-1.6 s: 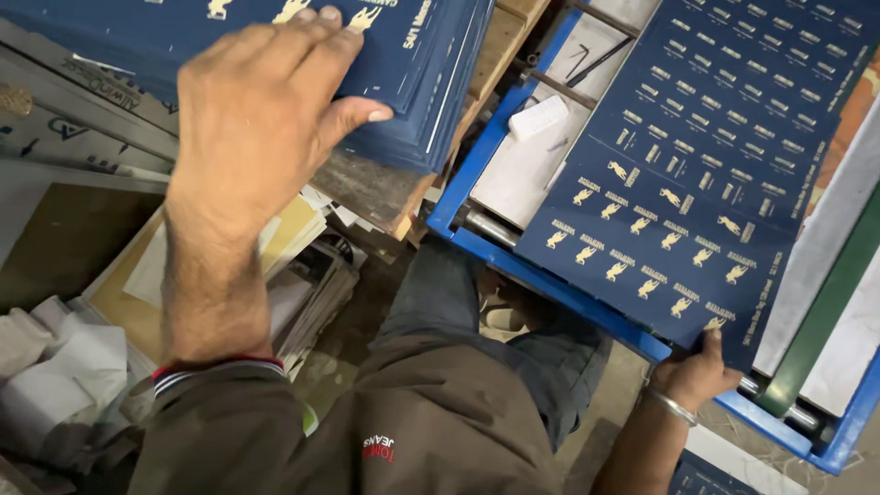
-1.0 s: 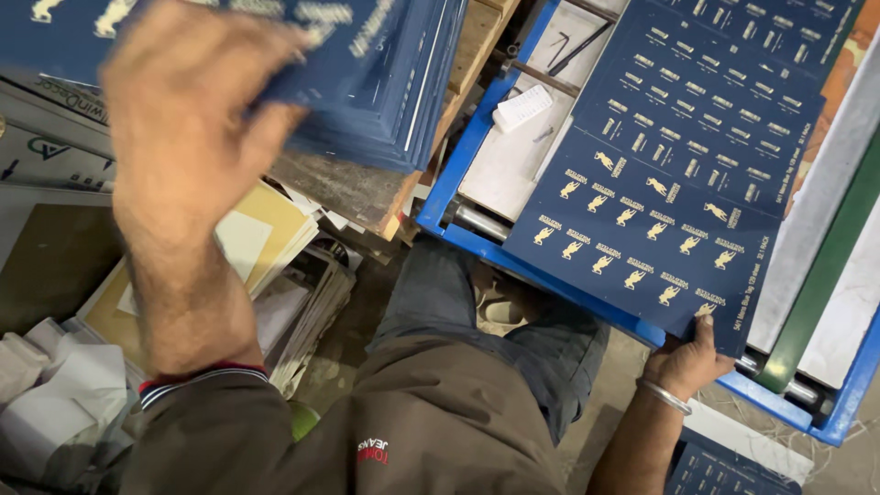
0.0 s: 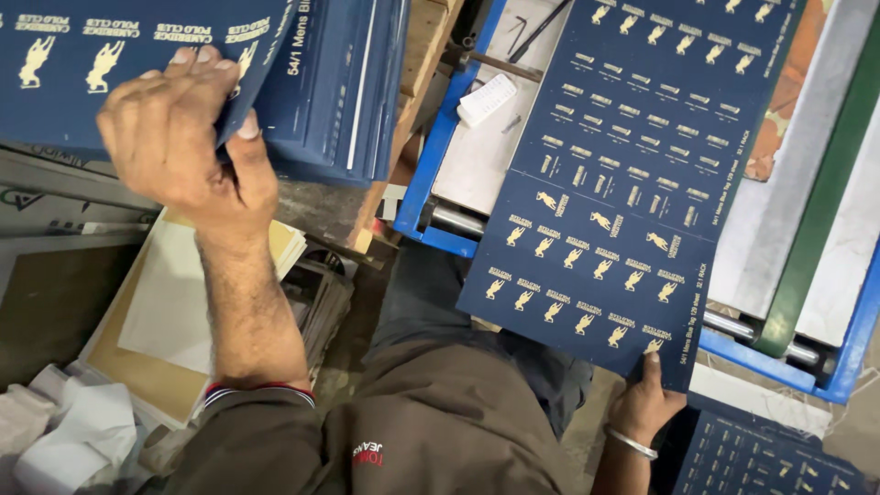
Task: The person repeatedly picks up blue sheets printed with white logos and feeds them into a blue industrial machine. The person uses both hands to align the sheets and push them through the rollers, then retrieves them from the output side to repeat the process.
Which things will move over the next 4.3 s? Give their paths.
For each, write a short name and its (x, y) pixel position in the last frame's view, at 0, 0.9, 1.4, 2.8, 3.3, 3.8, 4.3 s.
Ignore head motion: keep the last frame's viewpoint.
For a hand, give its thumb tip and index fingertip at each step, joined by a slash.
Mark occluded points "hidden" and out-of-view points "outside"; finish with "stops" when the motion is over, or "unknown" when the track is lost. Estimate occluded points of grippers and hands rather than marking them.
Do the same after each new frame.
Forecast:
blue printed logo sheet: (619, 209) (649, 156) (683, 17) stops
blue printed logo sheet: (131, 39) (133, 27) (134, 13) (653, 157) (639, 168) (624, 197) (616, 207)
left hand: (248, 112)/(230, 72) (245, 121)/(231, 71) (201, 118)/(201, 76) (262, 151)/(226, 96) (248, 118)/(231, 84) stops
right hand: (652, 354)/(665, 342) (677, 290)/(675, 283) (638, 300)/(634, 288) (692, 285)/(701, 277) (679, 294)/(694, 281) (656, 331)/(666, 323) (650, 347)/(667, 344)

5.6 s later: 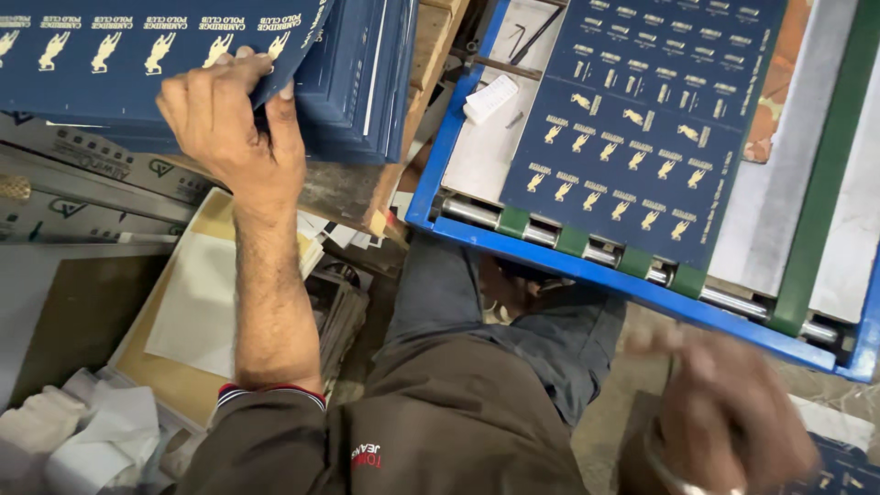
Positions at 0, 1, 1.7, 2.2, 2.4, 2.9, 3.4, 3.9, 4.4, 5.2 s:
blue printed logo sheet: (144, 34) (150, 12) (325, 75) (627, 80) (656, 102) (627, 159) (634, 142) (637, 111) outside outside
blue printed logo sheet: hidden hidden hidden (172, 70) (167, 66) (179, 64) (185, 58) (169, 59) (170, 57) (513, 89)
left hand: (290, 82)/(267, 63) (290, 97)/(268, 71) (478, 211)/(478, 173) (355, 130)/(292, 36) (327, 142)/(290, 53) (243, 140)/(239, 101) (264, 172)/(235, 121) (239, 152)/(223, 118) (220, 141)/(214, 108) (426, 307)/(411, 231)
right hand: (676, 391)/(671, 352) (511, 433)/(481, 403) (552, 235)/(528, 186) (696, 215)/(717, 203) (721, 240)/(741, 248) (670, 316)/(684, 313) (679, 292)/(700, 282) (676, 279)/(666, 278) (643, 274)/(635, 262) (647, 206)/(649, 187)

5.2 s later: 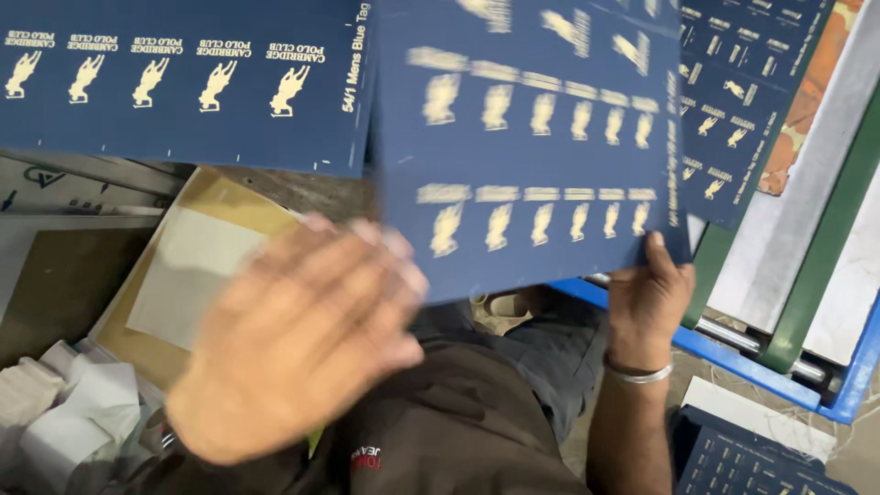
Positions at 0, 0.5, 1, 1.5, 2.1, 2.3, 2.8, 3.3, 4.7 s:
blue printed logo sheet: (529, 96) (669, 156) (660, 167) (639, 198) (653, 196) (658, 176) (665, 147) (744, 40) (744, 40)
blue printed logo sheet: (172, 48) (182, 41) (169, 42) (175, 41) (198, 36) (199, 36) (193, 34) (196, 34) (673, 149)
left hand: (422, 348)/(414, 268) (274, 141)/(269, 111) (281, 126)/(257, 81) (289, 131)/(262, 81) (270, 141)/(257, 96) (273, 145)/(259, 92) (299, 133)/(256, 100) (287, 144)/(254, 103) (323, 134)/(287, 61)
right hand: (656, 234)/(660, 215) (715, 307)/(728, 293) (703, 312)/(713, 300) (684, 348)/(694, 333) (676, 345)/(690, 331) (689, 324)/(699, 311) (696, 295)/(688, 290) (661, 309)/(649, 299) (710, 282)/(732, 273)

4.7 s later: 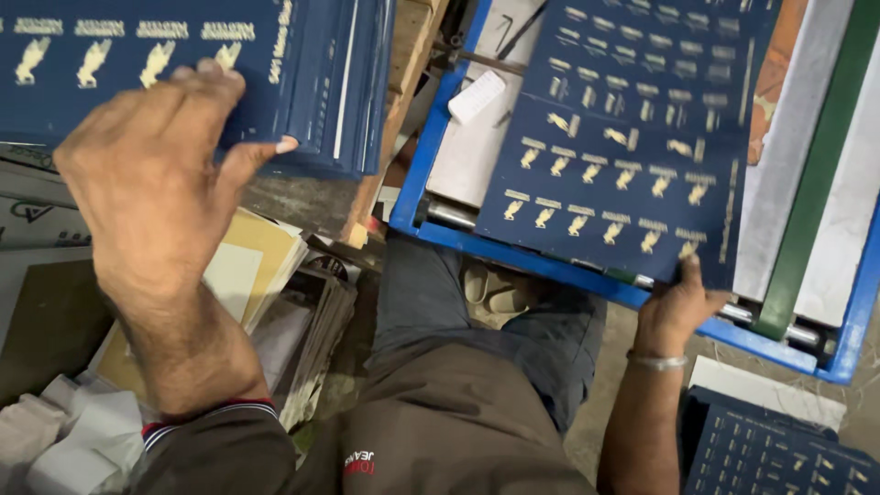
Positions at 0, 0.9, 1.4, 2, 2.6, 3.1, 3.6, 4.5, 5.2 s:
blue printed logo sheet: (626, 131) (595, 155) (600, 171) (610, 139) (659, 16) stops
blue printed logo sheet: (144, 34) (123, 56) (133, 50) (123, 53) (124, 49) (215, 84) (459, 102) (600, 154) (592, 188)
blue printed logo sheet: hidden hidden hidden hidden hidden hidden (108, 58) (96, 63) (122, 43)
left hand: (274, 152)/(225, 83) (263, 132)/(219, 107) (261, 133)/(213, 106) (266, 134)/(221, 107) (226, 160)/(192, 111) (365, 205)/(373, 177) (353, 258)/(292, 177) (191, 130)/(190, 119) (226, 104)/(201, 97)
right hand: (691, 257)/(712, 247) (677, 293)/(689, 282) (653, 331)/(667, 317) (670, 275)/(676, 269) (651, 292)/(645, 282) (530, 265)/(514, 209) (623, 215)/(635, 194) (696, 287)/(707, 267) (660, 343)/(670, 328)

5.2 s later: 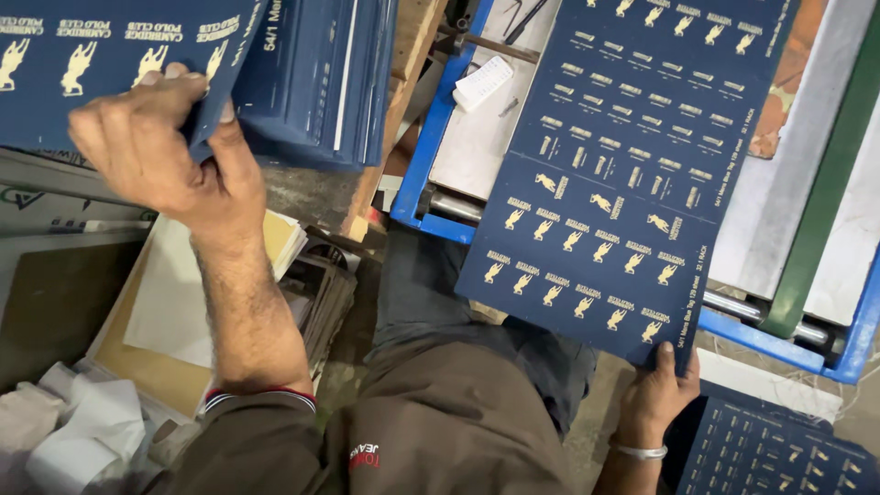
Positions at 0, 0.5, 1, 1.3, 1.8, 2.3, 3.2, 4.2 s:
blue printed logo sheet: (615, 195) (630, 179) (644, 144) (657, 110) stops
blue printed logo sheet: (117, 34) (113, 35) (114, 30) (125, 24) (127, 44) (436, 95) (643, 152) (611, 199)
blue printed logo sheet: hidden hidden hidden hidden hidden (84, 35) (116, 54) (137, 36)
left hand: (228, 99)/(201, 91) (229, 105)/(207, 99) (230, 111)/(205, 92) (233, 121)/(202, 89) (246, 124)/(258, 114) (458, 335)/(443, 257) (224, 146)/(190, 104) (230, 122)/(205, 86)
right hand: (667, 343)/(677, 328) (685, 311)/(695, 295) (689, 279)/(688, 270) (671, 298)/(670, 290) (584, 240)/(573, 216) (603, 205)/(621, 171) (699, 279)/(711, 266) (660, 342)/(667, 328)

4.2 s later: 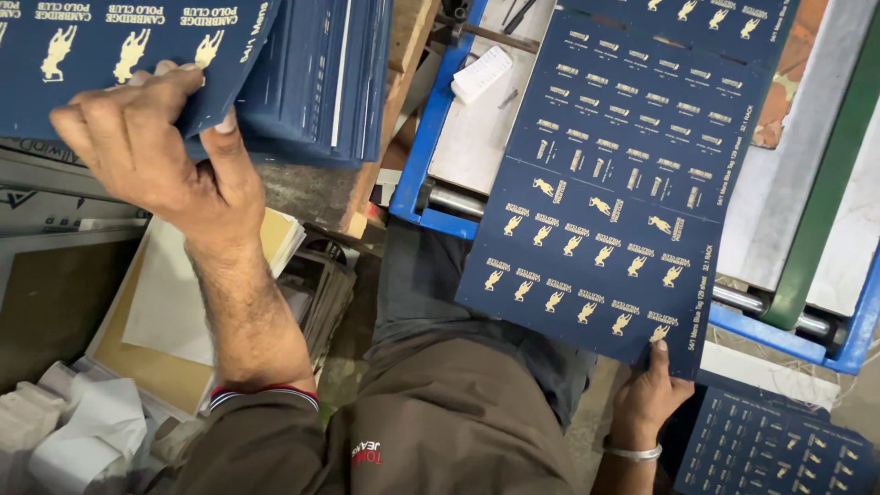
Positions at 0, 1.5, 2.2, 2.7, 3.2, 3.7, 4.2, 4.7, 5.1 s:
blue printed logo sheet: (616, 199) (708, 13) (708, 13) (708, 13) (708, 13) (708, 13) (708, 13) hidden hidden
blue printed logo sheet: (124, 30) (69, 41) (501, 97) (654, 148) (646, 154) (644, 167) (620, 198) (628, 161) (633, 132)
blue printed logo sheet: hidden hidden (79, 59) (111, 47) (88, 53) (106, 48) (127, 35) (117, 45) (116, 47)
left hand: (224, 119)/(198, 81) (184, 124)/(186, 83) (395, 293)/(348, 213) (256, 145)/(211, 71) (215, 120)/(200, 82) (251, 105)/(211, 84) stops
right hand: (661, 341)/(668, 328) (604, 254)/(592, 234) (646, 216)/(668, 186) (714, 283)/(723, 270) (705, 289)/(715, 272) (700, 306)/(708, 292) (672, 340)/(685, 326) (685, 302)/(696, 292) (691, 264)/(695, 255)

